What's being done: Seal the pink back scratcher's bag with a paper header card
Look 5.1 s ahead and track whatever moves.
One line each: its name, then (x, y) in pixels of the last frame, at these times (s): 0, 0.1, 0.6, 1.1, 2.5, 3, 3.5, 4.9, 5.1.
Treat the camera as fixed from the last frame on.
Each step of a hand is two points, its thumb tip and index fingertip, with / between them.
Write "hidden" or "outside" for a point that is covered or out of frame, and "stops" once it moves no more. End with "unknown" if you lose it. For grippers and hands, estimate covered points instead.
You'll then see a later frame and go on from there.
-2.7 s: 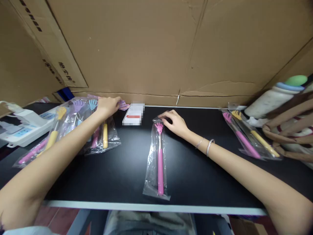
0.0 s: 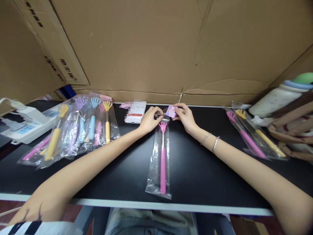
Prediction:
right hand: (174, 108)/(174, 107) (174, 108)/(174, 106) (174, 108)/(174, 108) (172, 112)/(174, 106) (171, 110)/(172, 110) (169, 112)/(168, 111) (170, 113)/(168, 113) (167, 104)/(167, 105) (167, 106)/(164, 105)

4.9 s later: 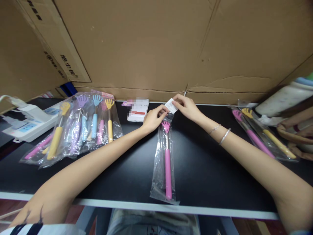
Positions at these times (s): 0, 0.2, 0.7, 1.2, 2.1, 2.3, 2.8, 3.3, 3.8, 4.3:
pink and white paper header card: (171, 106) (170, 107) (170, 106) (170, 107) (169, 110) (168, 112) (168, 112) (166, 112) (169, 113) (169, 112)
left hand: (166, 114)/(168, 113) (166, 114)/(169, 114) (166, 112)/(167, 107) (166, 111)/(164, 103) (166, 110)/(164, 103) (166, 109)/(164, 104) (165, 109)/(165, 103) (164, 108)/(163, 102) (168, 113)/(165, 102) (169, 114)/(168, 106)
right hand: (171, 103)/(171, 103) (171, 104)/(168, 104) (173, 104)/(167, 99) (173, 105)/(166, 101) (171, 107)/(167, 100) (169, 109)/(167, 101) (170, 104)/(171, 103) (169, 108)/(172, 110) (171, 109)/(178, 107) (173, 109)/(177, 108)

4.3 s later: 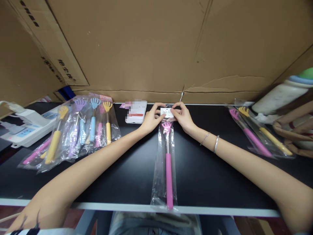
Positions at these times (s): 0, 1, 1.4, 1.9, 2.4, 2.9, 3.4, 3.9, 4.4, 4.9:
left hand: (166, 115)/(165, 107) (164, 114)/(163, 109) (163, 114)/(163, 109) (163, 114)/(163, 110) (162, 113)/(163, 110) (163, 113)/(162, 111) (163, 112)/(163, 110) stops
right hand: (170, 109)/(174, 108) (166, 116)/(169, 109) (166, 116)/(170, 109) (166, 115)/(170, 111) (166, 114)/(169, 110) (166, 114)/(170, 111) (166, 114)/(169, 109) (168, 111)/(172, 106) (168, 111)/(170, 110) (168, 112)/(169, 113)

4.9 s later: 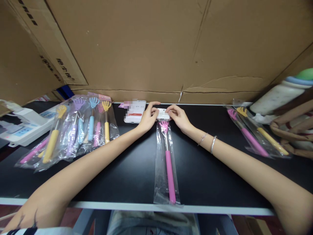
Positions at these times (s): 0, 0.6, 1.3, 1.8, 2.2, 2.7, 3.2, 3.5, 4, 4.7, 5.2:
pink back scratcher in clear bag: (168, 159) (168, 159) (167, 158) (166, 157) (167, 157) (168, 157) (168, 158) (169, 158) (168, 158) (173, 155) (176, 154)
pink and white paper header card: (163, 114) (163, 114) (163, 114) (163, 114) (163, 114) (163, 114) (163, 115) (163, 115) (163, 115) (164, 110) (168, 109)
left hand: (159, 111)/(160, 104) (159, 111)/(161, 107) (160, 112)/(161, 106) (162, 112)/(163, 109) (163, 112)/(163, 110) (161, 110)/(162, 111) (161, 111)/(162, 111) (161, 111)/(162, 112) (161, 111)/(163, 112) (162, 108)/(164, 105) (164, 112)/(169, 108)
right hand: (167, 112)/(167, 113) (170, 111)/(166, 114) (166, 114)/(166, 109) (166, 113)/(166, 110) (165, 113)/(166, 110) (165, 113)/(166, 110) (166, 110)/(166, 110) (166, 112)/(166, 112) (166, 112)/(166, 112) (166, 113)/(168, 112) (174, 104)/(165, 113)

